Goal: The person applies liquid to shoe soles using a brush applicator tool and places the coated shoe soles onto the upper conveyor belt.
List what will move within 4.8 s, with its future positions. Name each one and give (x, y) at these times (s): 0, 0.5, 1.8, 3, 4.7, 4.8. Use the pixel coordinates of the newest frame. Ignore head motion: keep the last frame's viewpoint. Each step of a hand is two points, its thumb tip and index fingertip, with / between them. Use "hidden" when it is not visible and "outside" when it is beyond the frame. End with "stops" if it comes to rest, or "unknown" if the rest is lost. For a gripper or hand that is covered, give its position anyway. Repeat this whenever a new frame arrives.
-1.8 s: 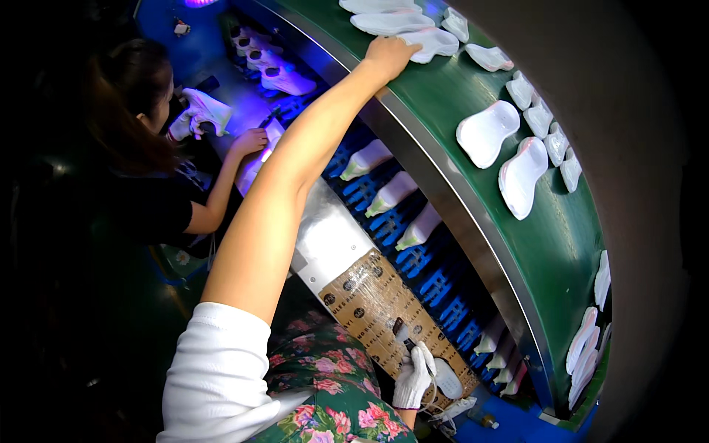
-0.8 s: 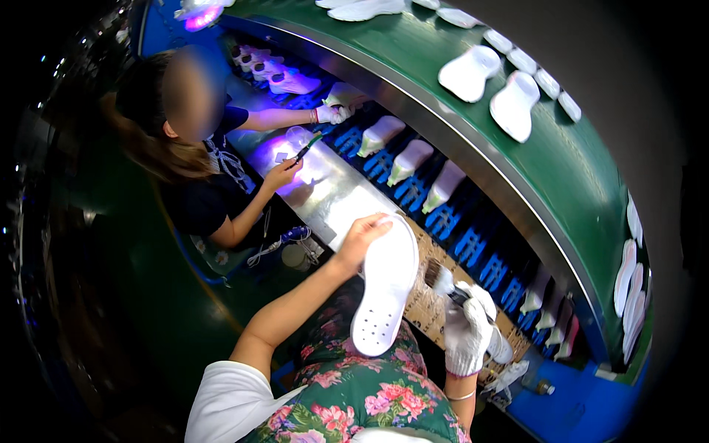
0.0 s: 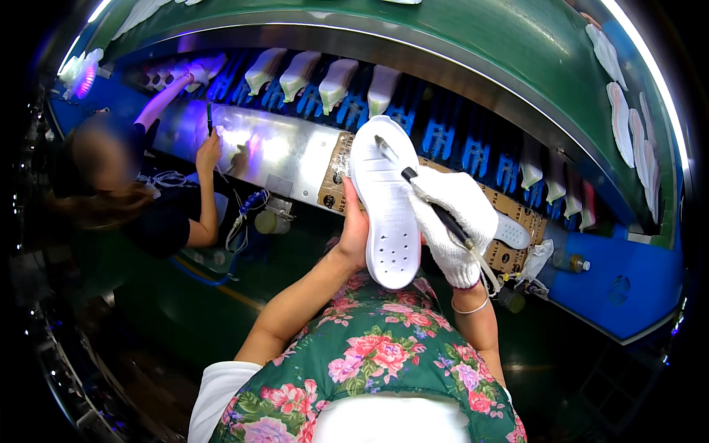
white shoe sole: (387, 203) (383, 214) (328, 150) (394, 177) stops
brush applicator with tube: (412, 177) (415, 186) (366, 233) (361, 234) (428, 177) (424, 178)
left hand: (337, 176)/(414, 182) (335, 186)/(405, 179) (281, 148)/(361, 161) (378, 136)/(412, 171) (379, 161)/(410, 165) (380, 164)/(408, 166)
right hand: (417, 199)/(421, 182) (412, 212)/(417, 198) (364, 249)/(359, 236) (373, 267)/(356, 254) (431, 188)/(432, 174) (427, 191)/(427, 177)

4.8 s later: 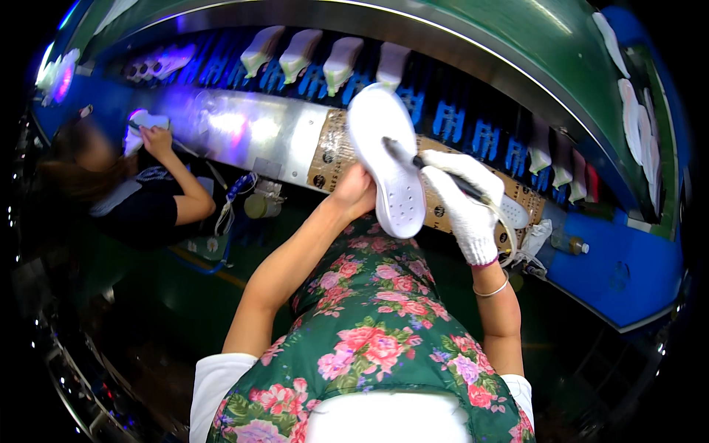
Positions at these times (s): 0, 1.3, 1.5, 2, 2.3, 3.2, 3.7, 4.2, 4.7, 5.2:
white shoe sole: (388, 161) (385, 154) (386, 154) (370, 139) (367, 128) (374, 121) (413, 144) (408, 129) (373, 155) (259, 21)
brush applicator with tube: (421, 163) (388, 169) (392, 162) (397, 167) (384, 180) (359, 228) (372, 212) (366, 215) (412, 131) (405, 177)
left hand: (373, 145)/(402, 146) (348, 167)/(405, 162) (350, 169)/(404, 160) (317, 142)/(391, 126) (320, 131)/(391, 121) (307, 121)/(392, 123) (338, 112)/(405, 129) (339, 99)/(407, 110) (329, 135)/(379, 134) (201, 37)/outside
right hand: (425, 177)/(424, 162) (406, 195)/(413, 172) (392, 198)/(395, 176) (394, 203)/(398, 174) (390, 204)/(388, 190) (375, 243)/(369, 231) (377, 242)/(371, 229) (377, 230)/(376, 217) (412, 157)/(410, 144) (414, 184)/(414, 169)

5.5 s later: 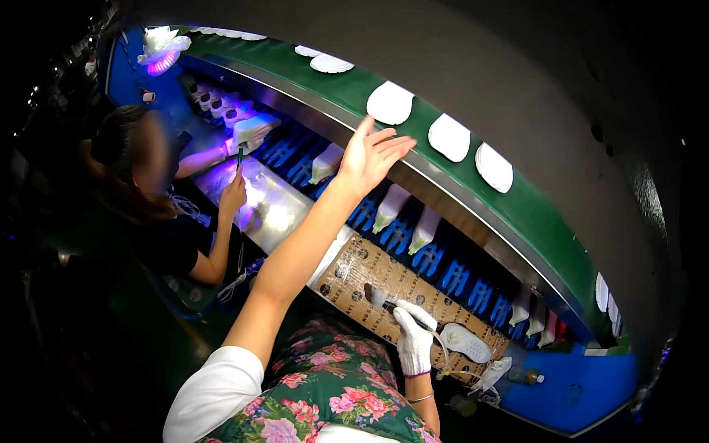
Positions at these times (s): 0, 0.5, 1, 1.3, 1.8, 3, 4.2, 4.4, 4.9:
white shoe sole: (331, 64) (323, 62) (280, 103) (307, 251) (361, 330) (371, 303) (366, 258) (376, 262) (399, 291)
brush applicator with tube: (391, 307) (389, 304) (394, 304) (422, 299) (391, 312) (368, 317) (357, 323) (357, 326) (362, 327)
left hand: (368, 115)/(391, 127) (371, 87)/(346, 57) (254, 128)/(240, 124) (262, 207)/(272, 199) (341, 296)/(381, 315) (335, 274)/(382, 276) (321, 226)/(382, 256) (335, 225)/(393, 257) (388, 254)/(407, 277)
right hand: (396, 311)/(400, 302) (394, 308)/(396, 300) (402, 309)/(405, 300) (428, 307)/(433, 295) (393, 324)/(399, 314) (376, 335)/(376, 324) (354, 340)/(354, 329) (358, 344)/(358, 333) (361, 355)/(358, 342)

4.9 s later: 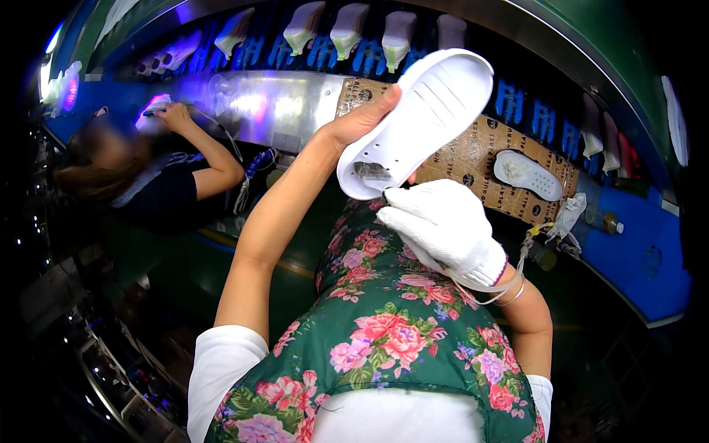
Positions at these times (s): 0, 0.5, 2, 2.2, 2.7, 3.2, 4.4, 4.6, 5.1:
white shoe sole: (417, 122) (420, 149) (420, 138) (420, 141) (404, 139) (404, 132) (385, 105) (374, 92) (372, 83)
brush applicator with tube: (388, 194) (379, 195) (454, 139) (446, 150) (427, 169) (422, 126) (408, 140) (385, 170) (388, 178)
left hand: (388, 79)/(434, 104) (451, 123)/(436, 136) (403, 116)/(440, 125) (409, 122)/(437, 118) (350, 134)/(405, 116) (357, 134)/(424, 118) (345, 111)/(421, 98) (338, 109)/(417, 95) (322, 95)/(401, 77)
right hand: (400, 234)/(386, 218) (394, 224)/(378, 214) (462, 150)/(466, 135) (457, 161)/(460, 145) (436, 189)/(440, 170) (434, 159)/(433, 145) (410, 176)/(404, 160) (404, 189)/(402, 174) (406, 206)/(394, 193)

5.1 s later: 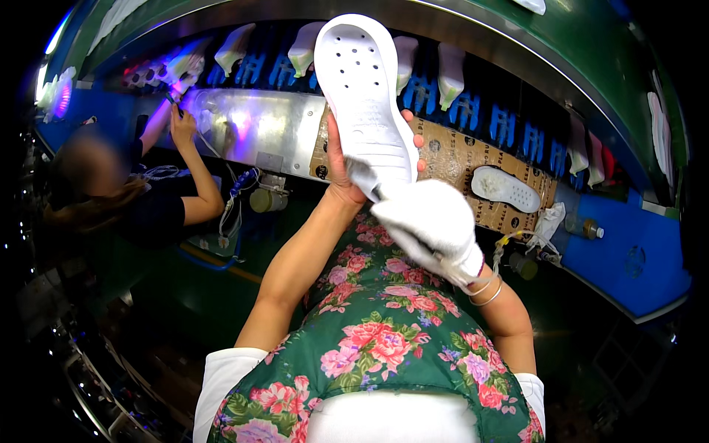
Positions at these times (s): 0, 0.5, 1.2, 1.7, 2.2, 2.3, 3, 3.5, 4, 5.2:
white shoe sole: (366, 105) (388, 109) (428, 115) (413, 107) (375, 135) (352, 129) outside stops
white shoe sole: outside outside outside outside outside outside outside outside outside (390, 191)
brush applicator with tube: (378, 195) (381, 211) (372, 219) (368, 205) (391, 139) (362, 191) (406, 171) (398, 179) (388, 178) (418, 179)
left hand: (317, 114)/(391, 99) (320, 111)/(411, 99) (343, 101)/(430, 103) (338, 97)/(413, 86) (320, 122)/(376, 116) (290, 128)/(358, 112) outside outside (165, 31)/(155, 38) (322, 153)/(409, 157)
right hand: (394, 220)/(384, 208) (400, 225)/(396, 212) (385, 248)/(372, 236) (386, 230)/(382, 216) (402, 163)/(397, 150) (386, 195)/(382, 181) (416, 176)/(417, 161) (408, 182)/(410, 168) (401, 182)/(401, 169) (428, 200)/(434, 183)

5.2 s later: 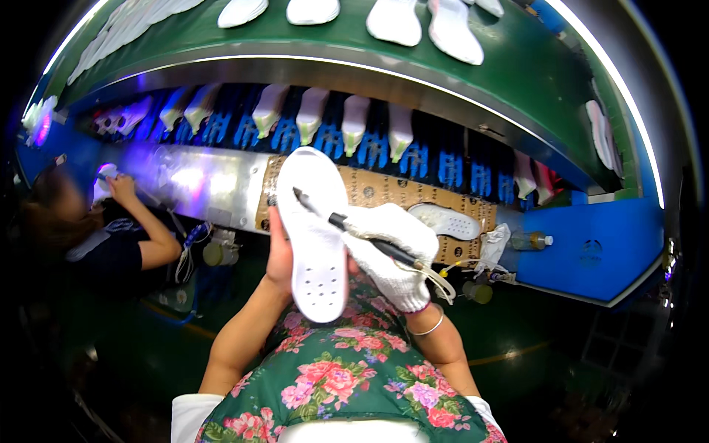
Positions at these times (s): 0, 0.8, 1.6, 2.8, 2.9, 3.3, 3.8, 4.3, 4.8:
white shoe sole: (315, 235) (315, 224) (272, 185) (313, 175) (317, 180) (332, 210) (322, 204) (322, 205) (328, 187)
brush applicator with tube: (338, 221) (309, 223) (284, 251) (300, 250) (297, 261) (301, 263) (308, 263) (367, 202) (337, 235)
left hand: (261, 206)/(338, 204) (267, 204)/(326, 184) (227, 183)/(308, 186) (266, 141)/(340, 164) (279, 143)/(347, 174) (341, 170)/(353, 206) (345, 165)/(347, 196) (294, 168)/(352, 179) (333, 141)/(351, 155)
right hand: (350, 239)/(352, 224) (319, 257)/(307, 247) (305, 271)/(291, 262) (311, 280)/(298, 268) (311, 289)/(297, 277) (317, 287)/(304, 276) (326, 275)/(317, 264) (375, 213)/(377, 199) (350, 254)/(341, 244)

